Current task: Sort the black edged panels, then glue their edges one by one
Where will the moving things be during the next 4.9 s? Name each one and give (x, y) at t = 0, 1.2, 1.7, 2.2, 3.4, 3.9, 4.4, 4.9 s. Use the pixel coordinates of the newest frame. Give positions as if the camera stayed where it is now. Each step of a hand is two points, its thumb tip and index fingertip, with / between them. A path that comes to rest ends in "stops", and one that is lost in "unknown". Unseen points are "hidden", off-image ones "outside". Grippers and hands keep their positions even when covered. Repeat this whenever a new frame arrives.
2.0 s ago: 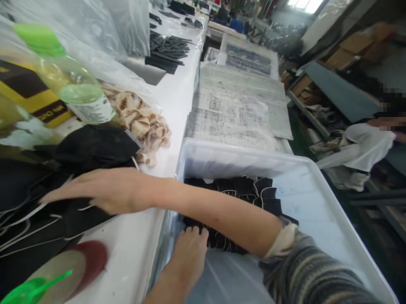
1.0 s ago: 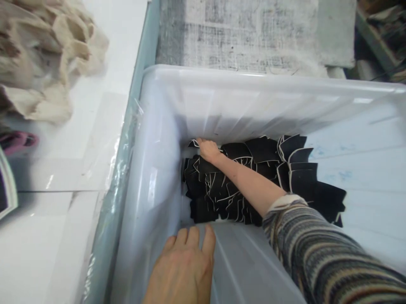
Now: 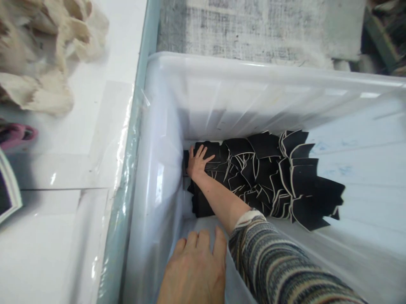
bunch of black edged panels: hidden (200, 156) (199, 165) (199, 171) hidden hidden hidden hidden
left hand: (208, 255)/(219, 231) (209, 256)/(218, 234) (208, 254)/(217, 229) (211, 256)/(216, 235) (220, 241)/(223, 235) unknown
right hand: (192, 161)/(194, 145) (198, 153)/(205, 150) (203, 174)/(204, 169) (200, 176)/(202, 171) unknown

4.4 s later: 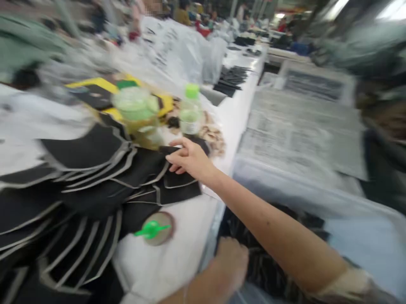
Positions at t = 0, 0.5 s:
left hand: (241, 261)/(239, 253) (234, 250)/(235, 247)
right hand: (166, 158)/(169, 147) (294, 251)/(301, 238)

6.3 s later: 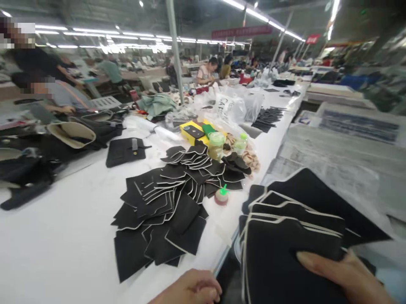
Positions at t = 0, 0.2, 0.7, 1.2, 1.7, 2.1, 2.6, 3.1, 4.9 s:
glue bottle with green nozzle: (222, 197) (222, 197) (222, 197) (221, 195) (194, 219) outside outside outside outside
stack of black edged panels: (298, 241) (187, 218) (139, 215) (141, 209) (134, 236) (134, 236) (134, 236) (134, 236) hidden
black panel with tab: hidden hidden hidden (126, 217) (107, 282) outside outside outside hidden
left hand: (220, 291)/(224, 298) (148, 258)/(153, 262) (133, 243)/(126, 229) (147, 228)/(141, 212) outside/(110, 281) outside outside outside unknown
right hand: (280, 241)/(268, 218) (182, 212)/(189, 191) (149, 211)/(166, 188) (216, 199)/(222, 191) (184, 230)/(195, 207) outside outside outside outside

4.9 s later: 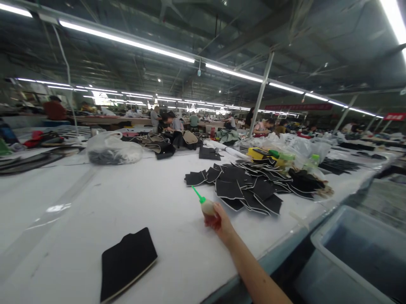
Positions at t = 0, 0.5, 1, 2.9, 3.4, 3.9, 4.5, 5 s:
glue bottle with green nozzle: (209, 210) hidden hidden (198, 221) (198, 223) (195, 222) (192, 229) (189, 231)
black panel with tab: (128, 262) (128, 262) (128, 262) (128, 262) (128, 262) (128, 262) (121, 253) (121, 251)

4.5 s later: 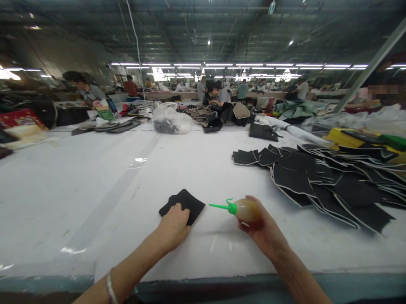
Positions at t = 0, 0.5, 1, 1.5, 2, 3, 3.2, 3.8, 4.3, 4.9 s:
glue bottle with green nozzle: (246, 211) (243, 212) (244, 207) (227, 203) (222, 203) (221, 211) (223, 207) (222, 214) (218, 221) (229, 208)
left hand: (186, 225)/(187, 221) (185, 225)/(187, 222) (187, 214)/(190, 210) (193, 208)/(198, 202) (193, 210)/(198, 201) (190, 214)/(196, 203) stops
right hand: (253, 203)/(248, 197) (244, 208)/(243, 202) (243, 206)/(248, 193) (220, 209)/(226, 189) (215, 208)/(218, 190) (215, 212)/(221, 195) (215, 212)/(221, 196) (214, 222)/(219, 204) (214, 227)/(219, 207) (224, 216)/(228, 199)

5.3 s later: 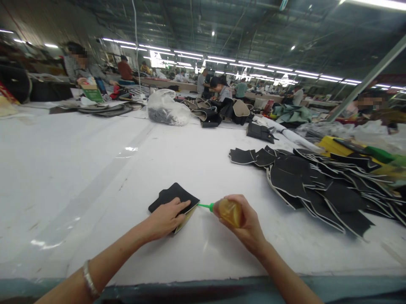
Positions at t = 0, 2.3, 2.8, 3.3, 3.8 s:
glue bottle with green nozzle: (228, 211) hidden hidden (295, 183) (306, 189)
black panel with tab: (174, 202) (160, 142) (166, 136) (171, 129) (171, 129)
left hand: (184, 211)/(191, 201) (153, 139)/(154, 142) unknown

